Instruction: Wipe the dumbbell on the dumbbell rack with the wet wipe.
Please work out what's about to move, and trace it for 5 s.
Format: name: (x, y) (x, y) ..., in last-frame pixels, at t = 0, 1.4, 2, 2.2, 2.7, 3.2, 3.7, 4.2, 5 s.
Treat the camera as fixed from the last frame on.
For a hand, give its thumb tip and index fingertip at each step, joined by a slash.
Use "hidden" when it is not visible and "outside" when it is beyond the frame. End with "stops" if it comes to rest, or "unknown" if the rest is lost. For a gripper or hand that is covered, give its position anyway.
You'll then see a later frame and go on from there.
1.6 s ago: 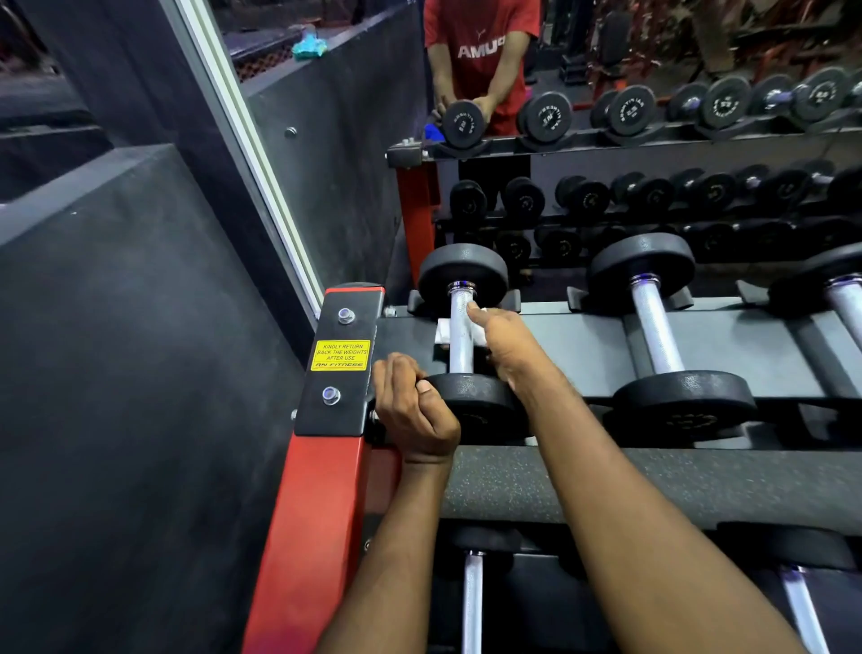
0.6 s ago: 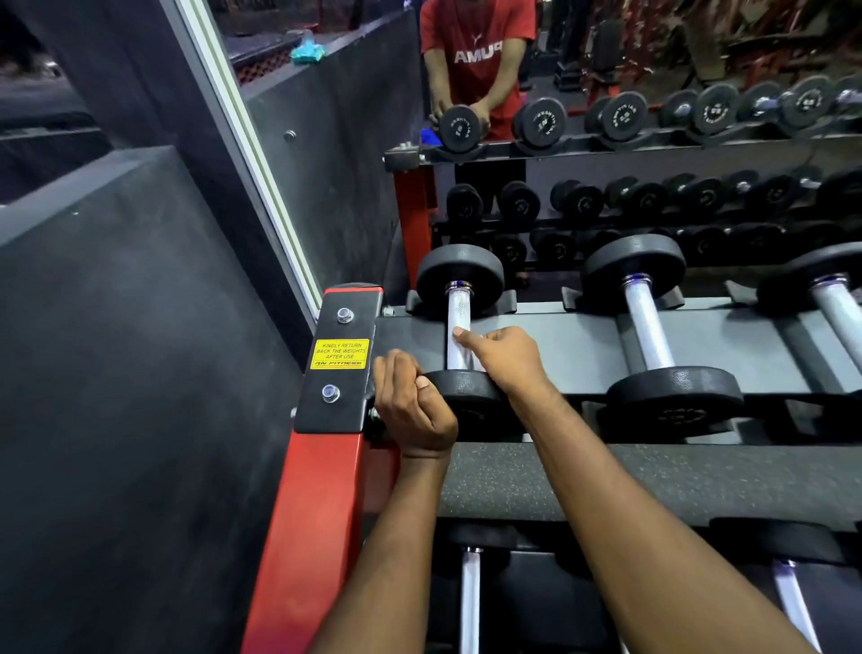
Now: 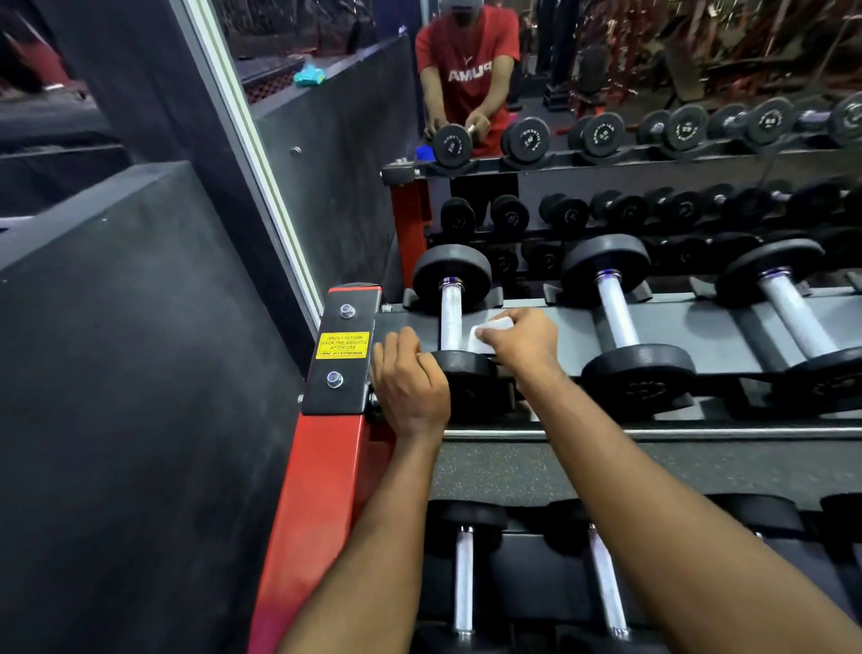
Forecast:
white wet wipe: (490, 333) hidden hidden hidden hidden (692, 299) (629, 342) hidden hidden
left hand: (415, 354)/(419, 357) (632, 349)/(627, 366) (627, 350)/(618, 363) stops
right hand: (474, 333)/(487, 332) (669, 336)/(661, 340) (665, 337)/(650, 343) (681, 324)/(665, 345) (678, 320)/(670, 344) (690, 306)/(677, 324) (645, 346)/(624, 350) (638, 338)/(623, 348) (626, 343)/(604, 358)

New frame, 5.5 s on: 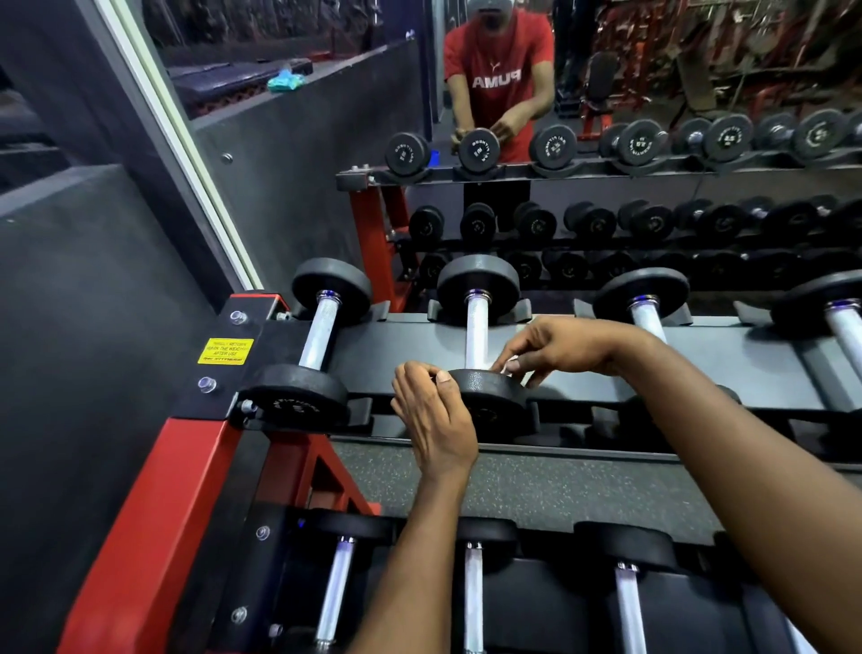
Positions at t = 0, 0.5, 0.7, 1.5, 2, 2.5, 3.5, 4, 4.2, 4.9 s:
white wet wipe: (509, 367) (468, 347) (477, 358) (462, 348) (460, 346) (464, 330) (489, 321) (467, 352) (476, 332) (469, 339)
right hand: (507, 371)/(492, 373) (482, 356)/(468, 345) (490, 368)/(471, 357) (471, 349)/(454, 346) (474, 350)/(455, 348) (480, 336)/(456, 328) (508, 345)/(484, 318) (511, 370)/(469, 352) (509, 356)/(477, 334) (494, 357)/(462, 340)

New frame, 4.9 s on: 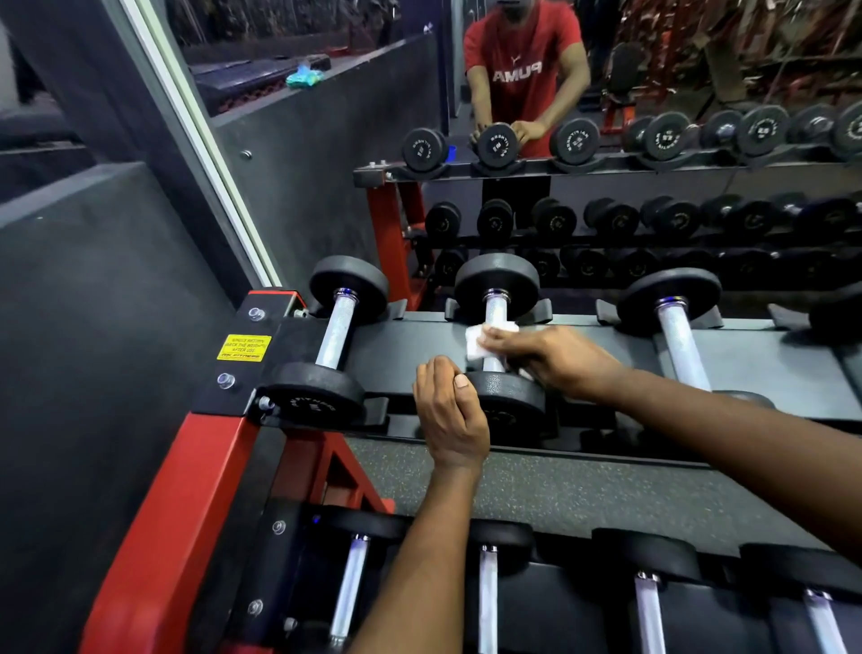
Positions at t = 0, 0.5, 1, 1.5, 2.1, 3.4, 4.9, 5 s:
white wet wipe: (488, 340) (481, 317) (479, 320) (481, 315) (518, 319) (512, 299) (486, 328) (491, 336)
right hand: (513, 358)/(481, 340) (508, 322)/(467, 316) (500, 316)/(465, 316) (506, 314)/(465, 307) (528, 313)/(523, 313) (466, 309)/(492, 311) (500, 306)/(508, 313) (506, 308)/(515, 318)

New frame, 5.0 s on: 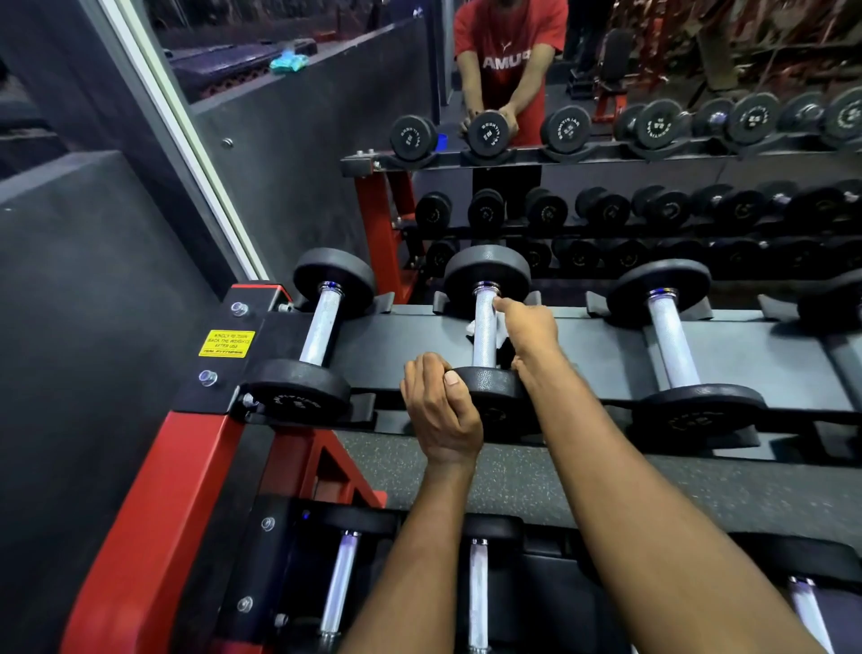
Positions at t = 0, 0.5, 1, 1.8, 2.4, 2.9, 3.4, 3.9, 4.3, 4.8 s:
white wet wipe: (480, 330) (491, 322) (490, 352) (500, 357) (474, 360) (525, 338) (621, 348) (788, 355) (725, 374) hidden
left hand: (442, 367)/(450, 379) (443, 370)/(450, 380) (443, 371)/(451, 381) (446, 371)/(451, 382) (442, 370)/(449, 381) (445, 368)/(446, 379) (510, 366)/(510, 387) (700, 380)/(677, 402) (717, 380)/(676, 403) (712, 380)/(672, 403)
right hand: (495, 301)/(504, 312) (479, 317)/(482, 325) (482, 312)/(498, 344) (476, 329)/(521, 350) (468, 334)/(505, 357) (521, 337)/(518, 336) (626, 344)/(619, 340) (806, 354)/(786, 355) (742, 369)/(736, 367) (709, 374)/(710, 382)

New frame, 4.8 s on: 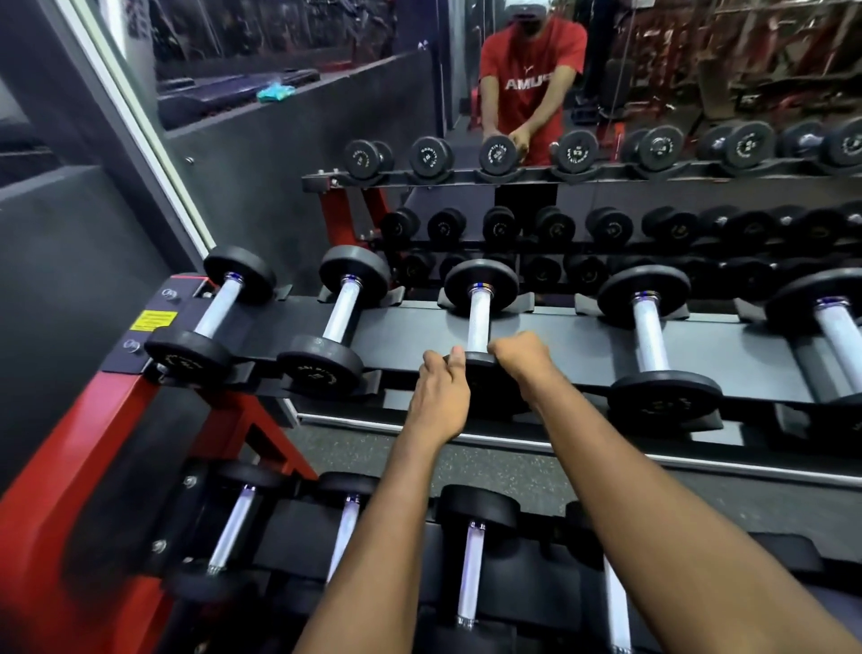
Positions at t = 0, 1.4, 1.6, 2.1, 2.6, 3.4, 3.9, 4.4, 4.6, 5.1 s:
white wet wipe: hidden hidden (473, 331) hidden hidden hidden (480, 351) (512, 356) (494, 349) (496, 348)
left hand: (459, 346)/(451, 369) (439, 347)/(445, 356) stops
right hand: (487, 349)/(494, 356) (521, 332)/(515, 354) (496, 334)/(478, 332) (482, 349)/(459, 363) (471, 344)/(456, 364) (467, 351)/(453, 365) (500, 357)/(483, 364) (522, 359)/(498, 361) (495, 364)/(478, 358) (505, 357)/(486, 357)

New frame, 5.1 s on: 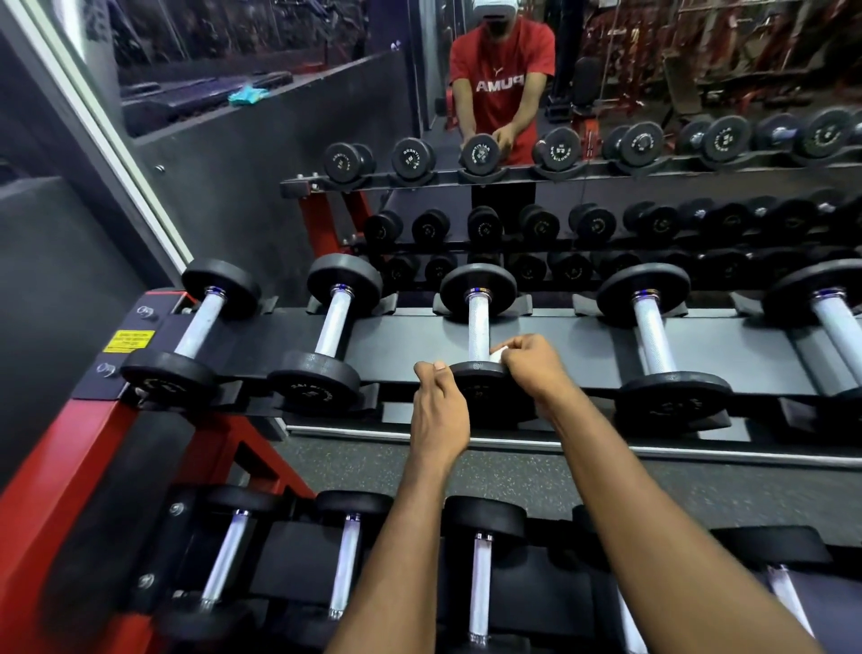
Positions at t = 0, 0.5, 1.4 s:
white wet wipe: (498, 355) (489, 344) (483, 323)
right hand: (508, 364)/(489, 364) (509, 325)/(479, 345) (479, 324)/(473, 322)

